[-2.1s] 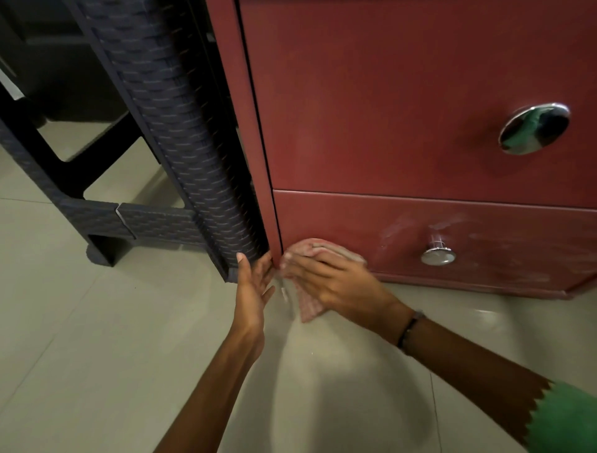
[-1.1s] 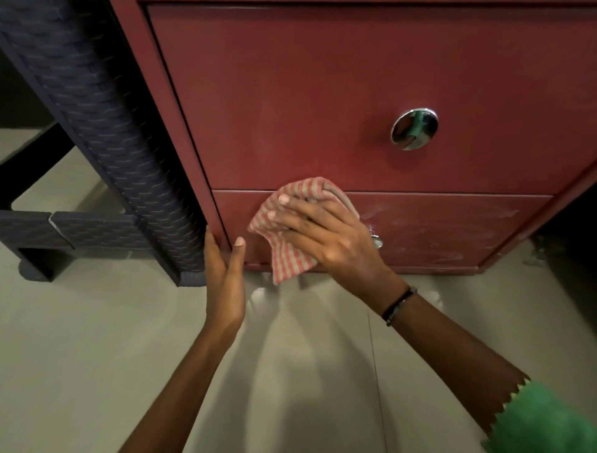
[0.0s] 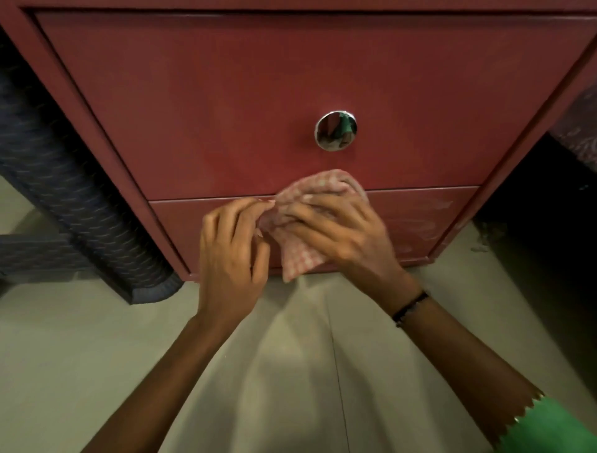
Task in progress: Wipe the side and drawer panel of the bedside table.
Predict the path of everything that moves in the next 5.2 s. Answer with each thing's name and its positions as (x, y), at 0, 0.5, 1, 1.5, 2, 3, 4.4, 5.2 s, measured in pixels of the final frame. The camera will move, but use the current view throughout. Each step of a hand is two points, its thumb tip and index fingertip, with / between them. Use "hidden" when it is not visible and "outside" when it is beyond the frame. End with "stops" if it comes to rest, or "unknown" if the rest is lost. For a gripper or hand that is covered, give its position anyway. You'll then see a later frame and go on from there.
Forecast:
red and white checked cloth: (311, 217) (450, 226) (480, 182) (420, 272) (419, 216) (367, 243) (372, 241) (356, 230)
left hand: (255, 234)/(266, 203) (298, 232)/(305, 225) (316, 236)/(320, 235) (317, 236)/(322, 237) (318, 237)/(324, 238) (310, 238)/(317, 233) (282, 238)/(292, 237) (272, 240)/(284, 240)
right hand: (306, 226)/(293, 217) (449, 234)/(446, 221) (476, 191)/(480, 177) (424, 282)/(418, 266) (410, 221)/(409, 208) (356, 256)/(345, 245) (363, 239)/(356, 232) (347, 242)/(338, 234)

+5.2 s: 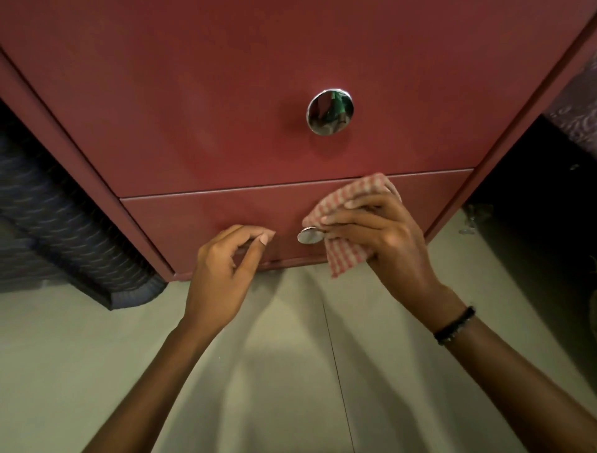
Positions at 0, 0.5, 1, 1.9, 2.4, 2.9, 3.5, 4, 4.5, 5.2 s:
red and white checked cloth: (350, 219) (303, 247) (302, 254) (331, 268) (360, 266) (403, 261) (264, 281) (198, 289) (183, 293) (427, 260)
left hand: (261, 234)/(274, 234) (258, 225)/(272, 220) (239, 228)/(253, 222) (252, 240)/(264, 235) (226, 252)/(240, 244) (210, 263)/(223, 254) (156, 284)/(159, 270) (143, 290)/(155, 271) (142, 291)/(151, 271) (201, 274)/(208, 262)
right hand: (341, 233)/(330, 225) (298, 252)/(287, 250) (301, 259)/(291, 250) (331, 281)/(322, 272) (365, 274)/(354, 266) (407, 263)/(388, 257) (261, 284)/(254, 276) (205, 294)/(191, 278) (189, 305)/(174, 290) (425, 267)/(416, 248)

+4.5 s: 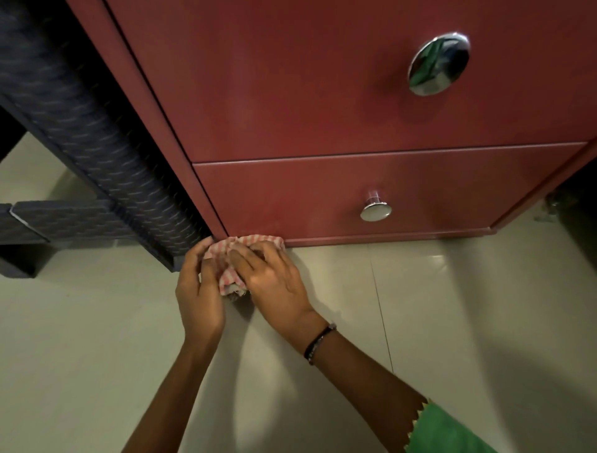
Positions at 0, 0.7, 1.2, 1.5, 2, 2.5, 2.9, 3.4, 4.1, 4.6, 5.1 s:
red and white checked cloth: (240, 262) (507, 249) (308, 251) (301, 249) (482, 172) (298, 82) (283, 8) hidden outside hidden hidden
left hand: (204, 256)/(212, 238) (259, 244)/(266, 232) (231, 245)/(241, 235) (228, 243)/(235, 233) (261, 214)/(268, 205) (206, 205)/(214, 190) (205, 158)/(213, 143) outside outside outside unknown
right hand: (247, 273)/(231, 258) (496, 254)/(486, 232) (318, 262)/(304, 235) (314, 247)/(301, 234) (463, 177)/(488, 154) (323, 57)/(305, 31) (289, 28)/(268, 9) unknown

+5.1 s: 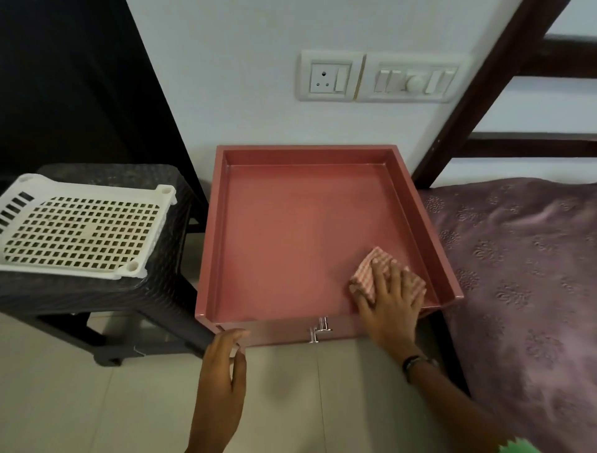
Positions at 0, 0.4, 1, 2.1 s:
red and white checked cloth: (385, 278) (248, 310) (98, 208) (13, 170)
left hand: (242, 345)/(256, 328) (214, 335)/(220, 324) (84, 218)/(86, 217) (117, 86)/(117, 80)
right hand: (346, 289)/(367, 269) (251, 348)/(233, 307) (117, 205)/(125, 197) (153, 91)/(167, 98)

